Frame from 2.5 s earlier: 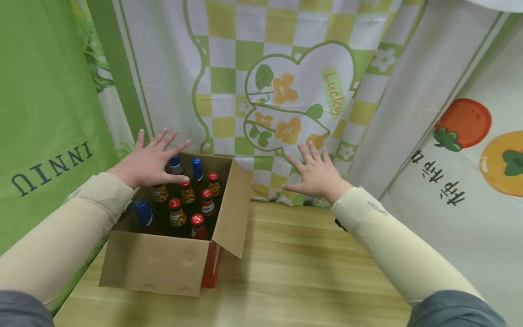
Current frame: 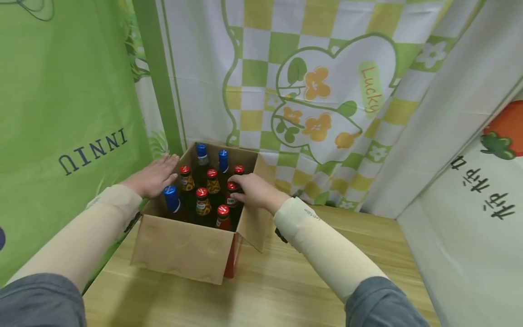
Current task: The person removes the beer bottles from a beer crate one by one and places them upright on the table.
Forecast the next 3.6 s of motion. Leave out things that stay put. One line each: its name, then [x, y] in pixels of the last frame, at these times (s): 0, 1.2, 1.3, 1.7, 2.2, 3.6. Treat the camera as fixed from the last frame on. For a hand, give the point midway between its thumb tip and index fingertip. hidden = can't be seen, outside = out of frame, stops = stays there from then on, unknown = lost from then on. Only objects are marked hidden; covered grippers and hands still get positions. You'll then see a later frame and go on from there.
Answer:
green beer bottle with red cap and red-white neck label: [232, 199] [231, 200] [230, 200] [231, 199] [231, 200] [231, 174]
right hand: [233, 188] [233, 189] [232, 189] [232, 190] [232, 189] [234, 117]

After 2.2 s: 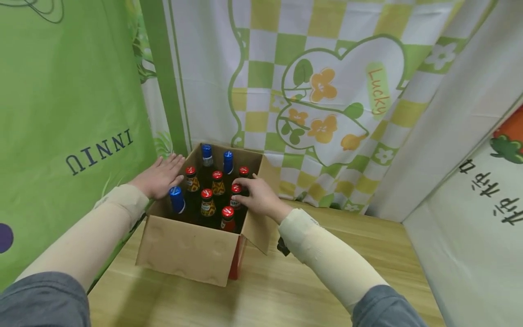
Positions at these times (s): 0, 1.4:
green beer bottle with red cap and red-white neck label: [236, 202] [237, 176]
right hand: [237, 190] [240, 119]

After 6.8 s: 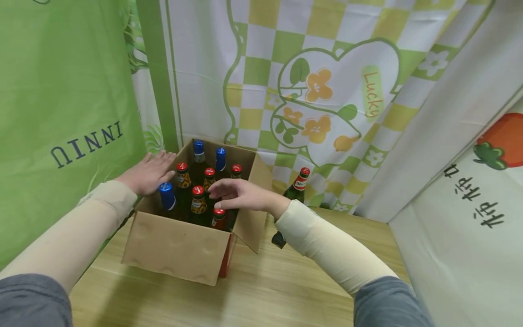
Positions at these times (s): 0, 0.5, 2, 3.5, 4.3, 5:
green beer bottle with red cap and red neck label: [218, 221] [218, 219] [219, 212] [251, 164] [316, 182] [327, 200]
right hand: [217, 198] [220, 216] [215, 199] [265, 88] [328, 125] [340, 154]

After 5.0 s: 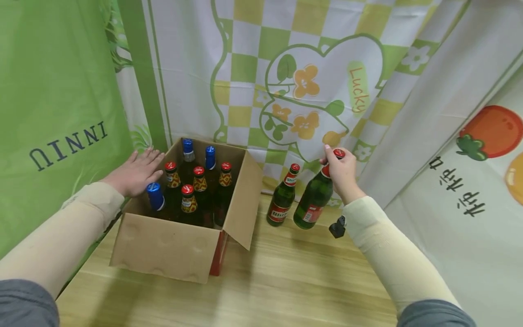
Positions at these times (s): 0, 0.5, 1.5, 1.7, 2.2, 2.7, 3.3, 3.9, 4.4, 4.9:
green beer bottle with red cap and red neck label: [315, 195] [315, 201] [306, 201] [306, 201] [304, 203] [302, 203] [299, 196] stops
right hand: [328, 150] [324, 165] [315, 170] [313, 171] [312, 171] [309, 171] [309, 141] [242, 140] [223, 161] [223, 172]

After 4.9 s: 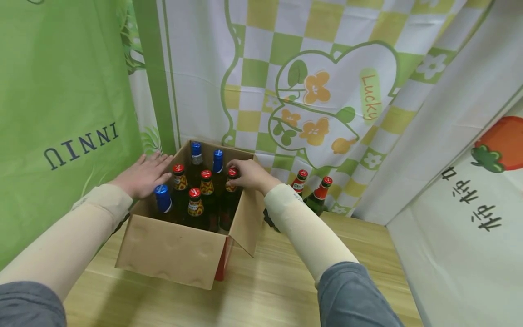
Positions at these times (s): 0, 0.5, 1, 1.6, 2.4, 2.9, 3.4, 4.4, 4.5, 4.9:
green beer bottle with red cap and yellow neck label: [231, 187] [230, 187] [231, 190] [232, 185] [233, 172] [240, 157] [280, 160] [342, 196] [346, 200] [349, 211]
right hand: [231, 176] [232, 174] [232, 178] [233, 168] [235, 127] [248, 96] [283, 94] [355, 143] [359, 149] [363, 167]

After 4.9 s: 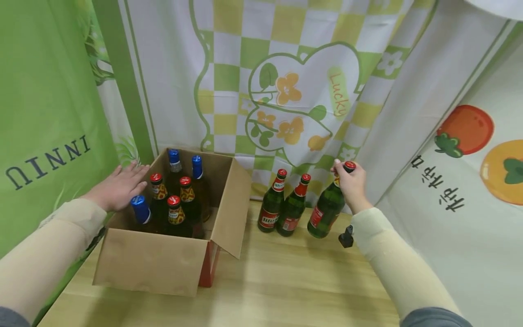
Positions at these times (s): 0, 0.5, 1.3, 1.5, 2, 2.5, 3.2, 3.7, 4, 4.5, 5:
green beer bottle with red cap and yellow neck label: [328, 205] [321, 208] [316, 213] [315, 213] [312, 212] [313, 211] [312, 204] stops
right hand: [337, 162] [332, 171] [326, 178] [325, 179] [322, 179] [324, 174] [263, 134] [194, 163] [173, 181] [170, 200] [172, 215]

